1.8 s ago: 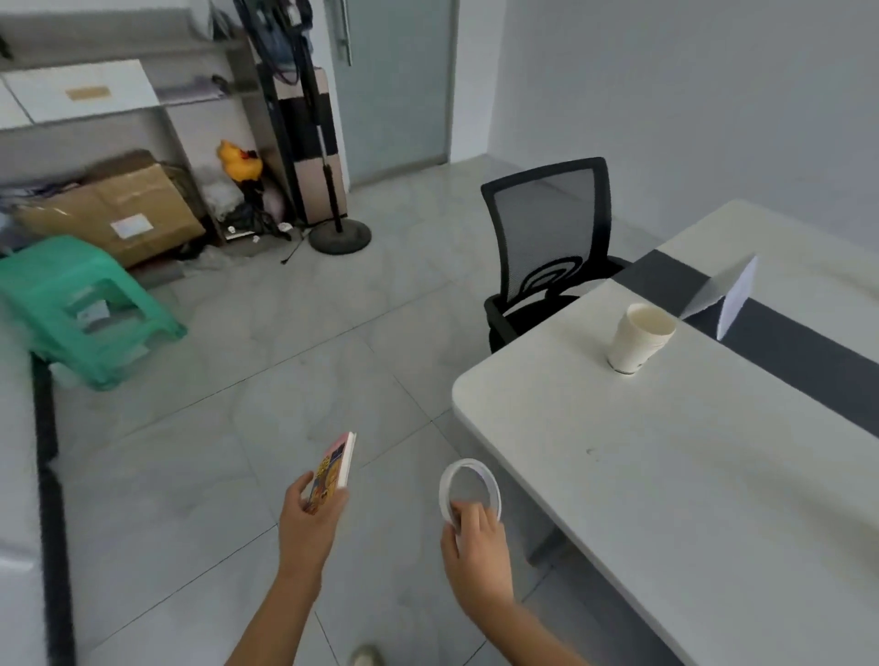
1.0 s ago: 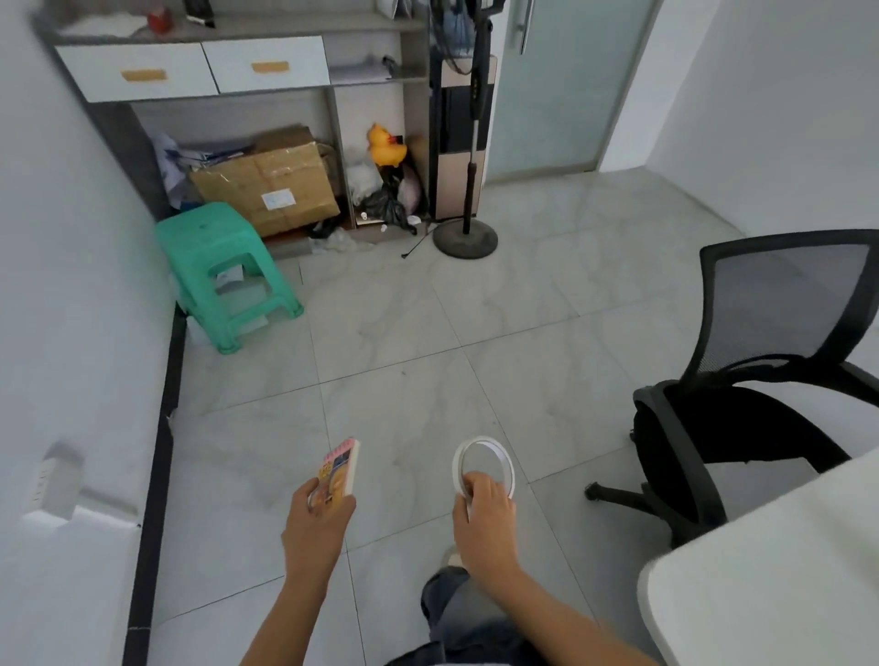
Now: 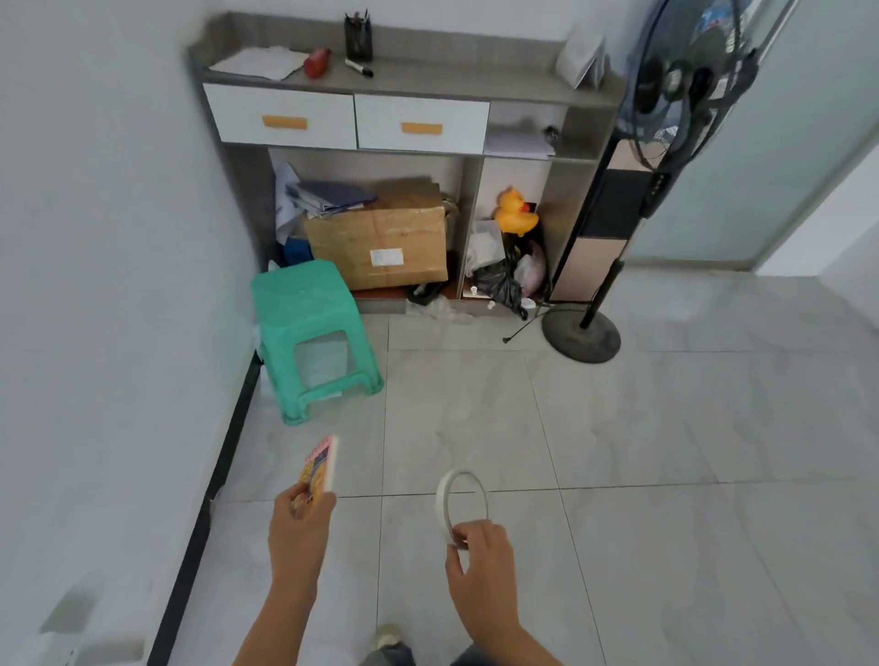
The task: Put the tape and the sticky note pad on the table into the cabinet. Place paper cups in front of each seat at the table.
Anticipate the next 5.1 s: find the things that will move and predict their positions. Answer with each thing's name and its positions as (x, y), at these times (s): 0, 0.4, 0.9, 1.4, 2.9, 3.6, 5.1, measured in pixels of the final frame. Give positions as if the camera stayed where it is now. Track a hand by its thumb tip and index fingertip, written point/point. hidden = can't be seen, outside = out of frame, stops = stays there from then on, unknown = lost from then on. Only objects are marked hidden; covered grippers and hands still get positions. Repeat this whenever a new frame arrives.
pink sticky note pad: (319, 471) (358, 377) (406, 274) (385, 186) (367, 63) (366, 54) hidden
white tape roll: (463, 507) (483, 386) (496, 272) (469, 200) (395, 60) (392, 52) hidden
left hand: (331, 495)/(312, 482) (366, 393)/(348, 390) (415, 289)/(396, 287) (393, 196)/(378, 198) (377, 75)/(355, 63) (390, 63)/(382, 63) (619, 338)/(616, 348)
right hand: (444, 558)/(449, 538) (468, 425)/(471, 413) (485, 303)/(487, 294) (460, 230)/(460, 219) (395, 93)/(394, 83) (422, 72)/(427, 72) (580, 359)/(581, 393)

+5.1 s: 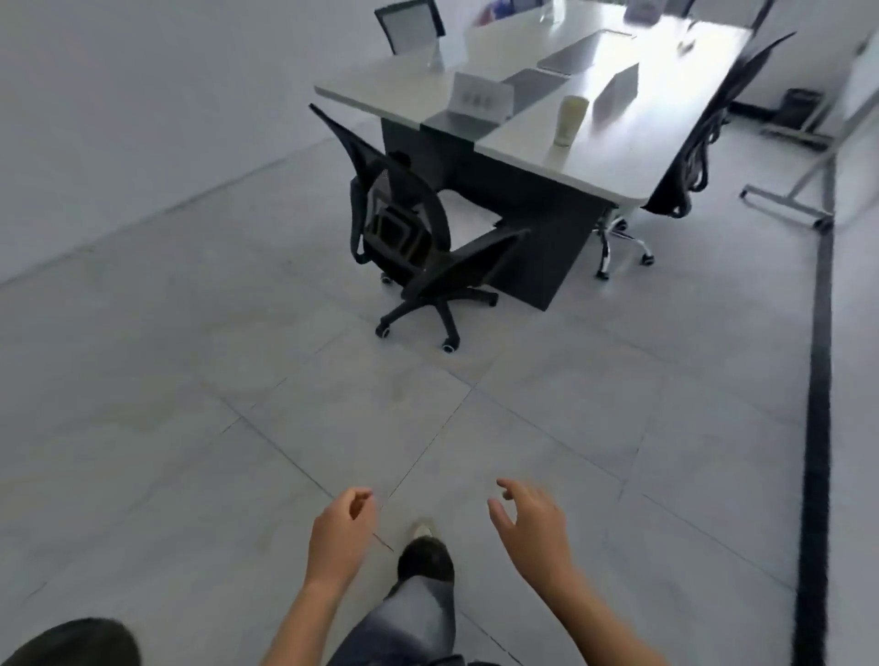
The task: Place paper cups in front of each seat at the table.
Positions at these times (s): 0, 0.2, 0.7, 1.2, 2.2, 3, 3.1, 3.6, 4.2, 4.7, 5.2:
stack of white paper cups: (570, 119) (570, 119) (570, 119) (570, 119) (568, 110) (532, 116) (529, 118) (489, 128) (492, 131) (556, 141) (620, 161)
left hand: (371, 496)/(377, 495) (415, 385)/(422, 388) (527, 297)/(536, 296) (572, 234)/(575, 232) (517, 128)/(513, 124) (535, 123)/(530, 91) (532, 127)/(528, 92) (500, 124)/(481, 96) (503, 126)/(485, 102) (557, 136)/(561, 110) (618, 154)/(632, 130)
right hand: (490, 495)/(494, 476) (512, 398)/(517, 395) (599, 334)/(600, 335) (629, 240)/(625, 244) (567, 101)/(568, 101) (548, 94)/(542, 99) (546, 100)/(542, 101) (537, 87)/(541, 91) (526, 103)/(524, 103) (570, 115)/(564, 134) (639, 139)/(631, 155)

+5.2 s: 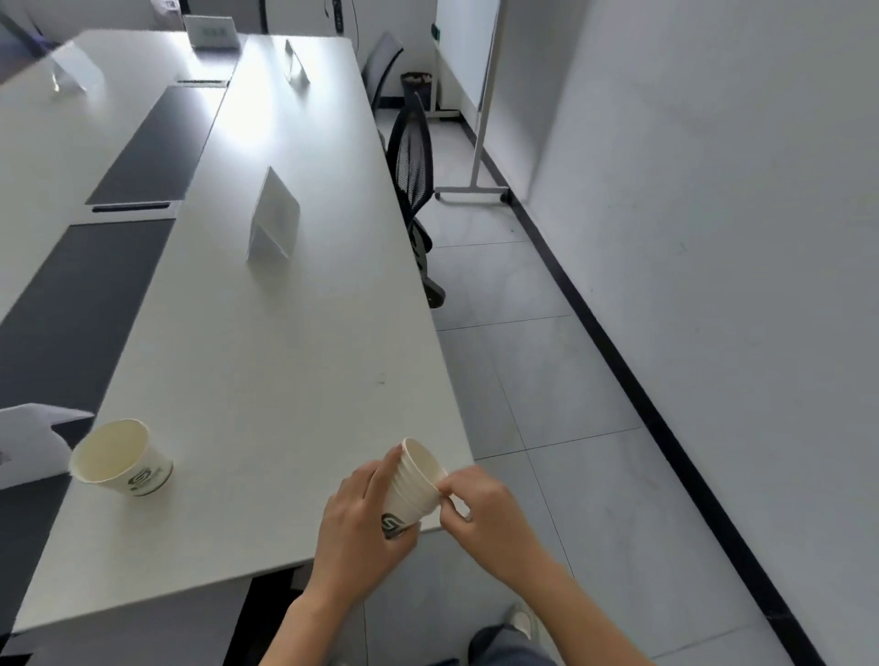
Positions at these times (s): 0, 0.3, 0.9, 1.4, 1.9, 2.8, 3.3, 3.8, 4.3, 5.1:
stack of white paper cups: (409, 488) (659, 439) (700, 380) (571, 205) (467, 161) (384, 131) (350, 131) (451, 15) (525, 23) (478, 22)
white paper cup: hidden hidden (668, 395) (573, 243) (506, 187) (373, 155) (353, 164) (394, 103) hidden hidden
left hand: (413, 526)/(399, 444) (590, 490)/(573, 411) (635, 448)/(639, 382) (546, 279)/(531, 238) (451, 229)/(411, 210) (370, 186)/(334, 207) (351, 199)/(310, 196) (424, 105)/(402, 71) (502, 98)/(493, 69) (472, 79)/(464, 57)
right hand: (442, 497)/(434, 501) (628, 455)/(599, 452) (661, 403)/(677, 412) (573, 254)/(586, 245) (507, 200)/(512, 192) (375, 169)/(358, 150) (355, 178)/(337, 157) (431, 72)/(420, 81) (513, 74)/(506, 84) (471, 60)/(479, 55)

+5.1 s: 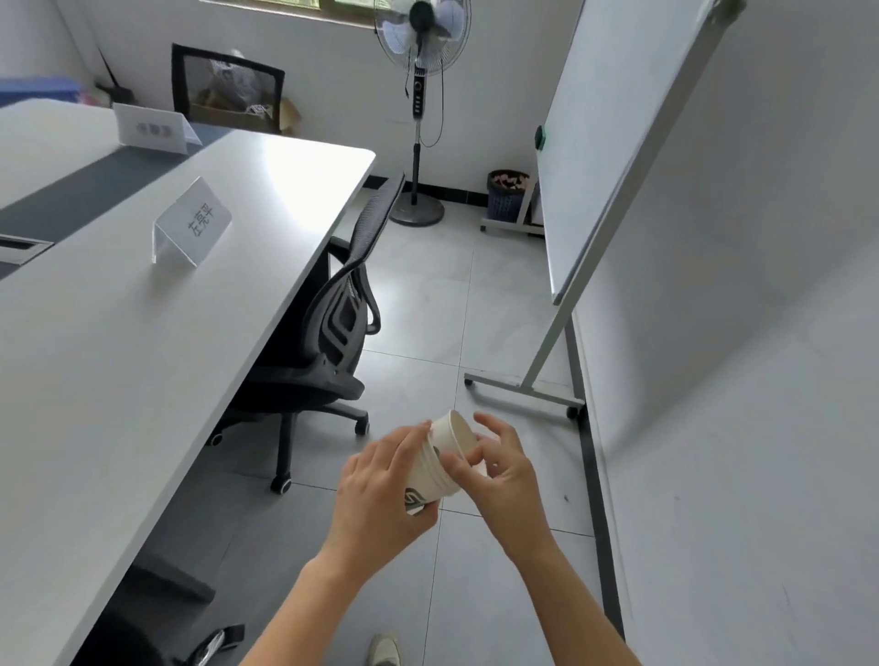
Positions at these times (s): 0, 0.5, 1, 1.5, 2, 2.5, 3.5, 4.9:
stack of white paper cups: (427, 475) (429, 354) (368, 303) (286, 238) (239, 233) (242, 224) (428, 128) (376, 89)
white paper cup: (452, 439) (468, 335) (486, 263) (417, 176) (317, 188) (286, 208) stops
left hand: (436, 504)/(430, 423) (442, 377)/(421, 321) (389, 297)/(338, 290) (305, 222)/(252, 242) (259, 214)/(208, 243) (263, 224)/(216, 218) (434, 144)/(420, 120) (382, 90)/(367, 80)
right hand: (439, 460)/(457, 485) (480, 327)/(500, 336) (504, 243)/(511, 253) (434, 152)/(433, 154) (312, 176)/(311, 150) (288, 205)/(274, 180) (439, 123)/(434, 134) (378, 71)/(374, 64)

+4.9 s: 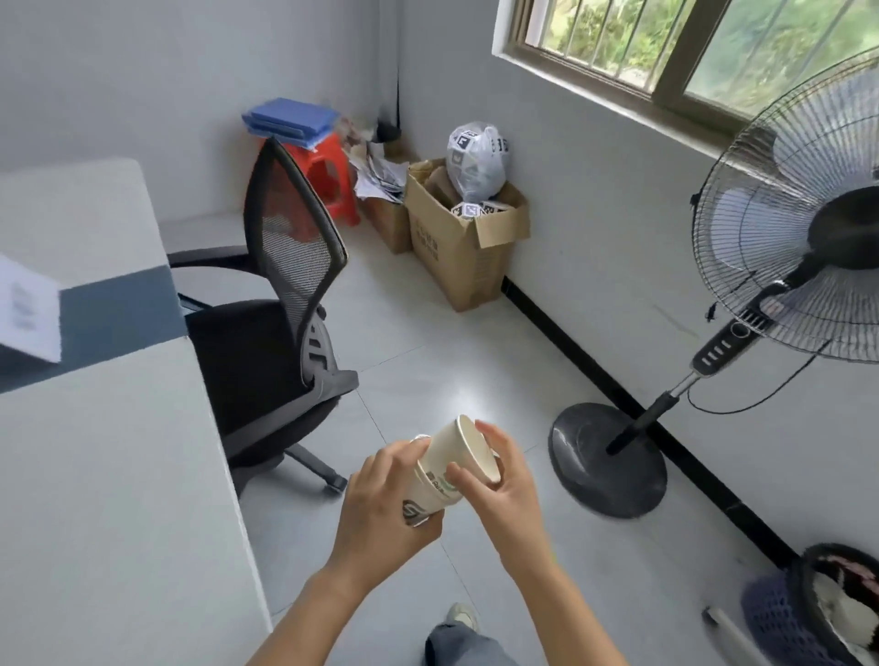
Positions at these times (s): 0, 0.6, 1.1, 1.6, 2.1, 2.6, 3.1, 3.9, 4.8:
stack of white paper cups: (423, 490) (351, 428) (121, 384) outside (6, 406) (33, 408) (37, 415) (297, 140) (427, 168)
white paper cup: (460, 456) (419, 378) (236, 311) (102, 357) (112, 350) (124, 355) (96, 258) (156, 150) hidden
left hand: (438, 509)/(427, 440) (379, 443)/(324, 399) (151, 370)/(76, 386) (28, 484)/outside (55, 389)/outside (72, 385)/outside (77, 393)/outside (321, 151)/(273, 114) (437, 173)/(415, 160)
right hand: (444, 471)/(465, 426) (421, 391)/(432, 352) (242, 330)/(234, 292) (117, 387)/(70, 354) (136, 341)/(108, 297) (160, 351)/(152, 363) (133, 275)/(110, 276) (312, 131)/(302, 147) (438, 173)/(433, 170)

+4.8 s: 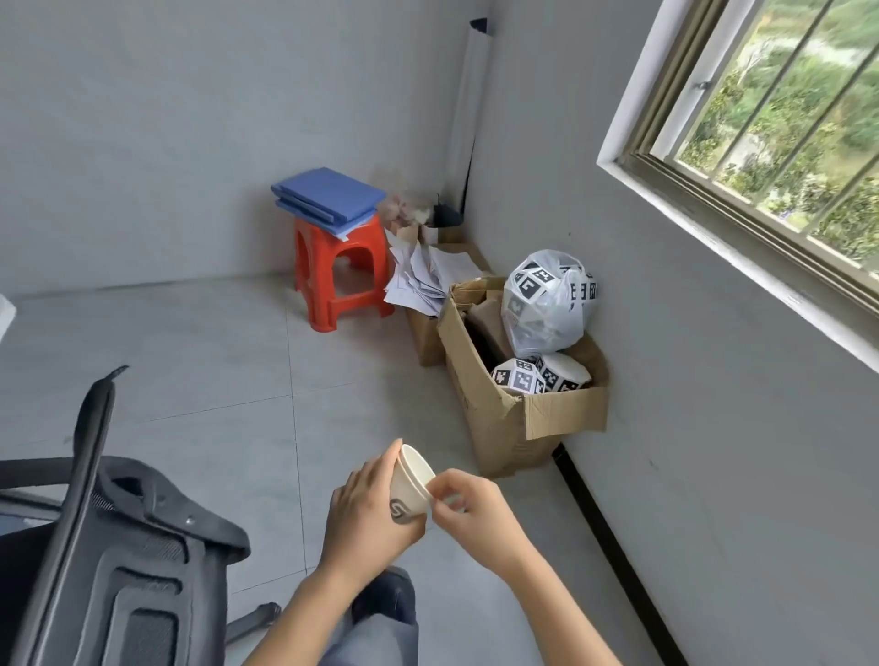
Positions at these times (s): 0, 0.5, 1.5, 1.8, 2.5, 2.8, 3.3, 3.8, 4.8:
stack of white paper cups: (409, 483) (381, 327) (290, 235) (258, 225) (105, 194) (5, 211) outside outside outside
white paper cup: hidden hidden (299, 208) (263, 198) (163, 179) (66, 180) outside outside outside
left hand: (425, 511)/(399, 435) (385, 347)/(379, 305) (304, 234)/(277, 222) (276, 218)/(238, 216) (122, 183)/(77, 194) (17, 203)/outside outside outside outside
right hand: (431, 502)/(419, 502) (393, 340)/(393, 336) (299, 200)/(310, 202) (264, 189)/(278, 198) (159, 166)/(162, 166) (58, 164)/(57, 164) outside outside outside

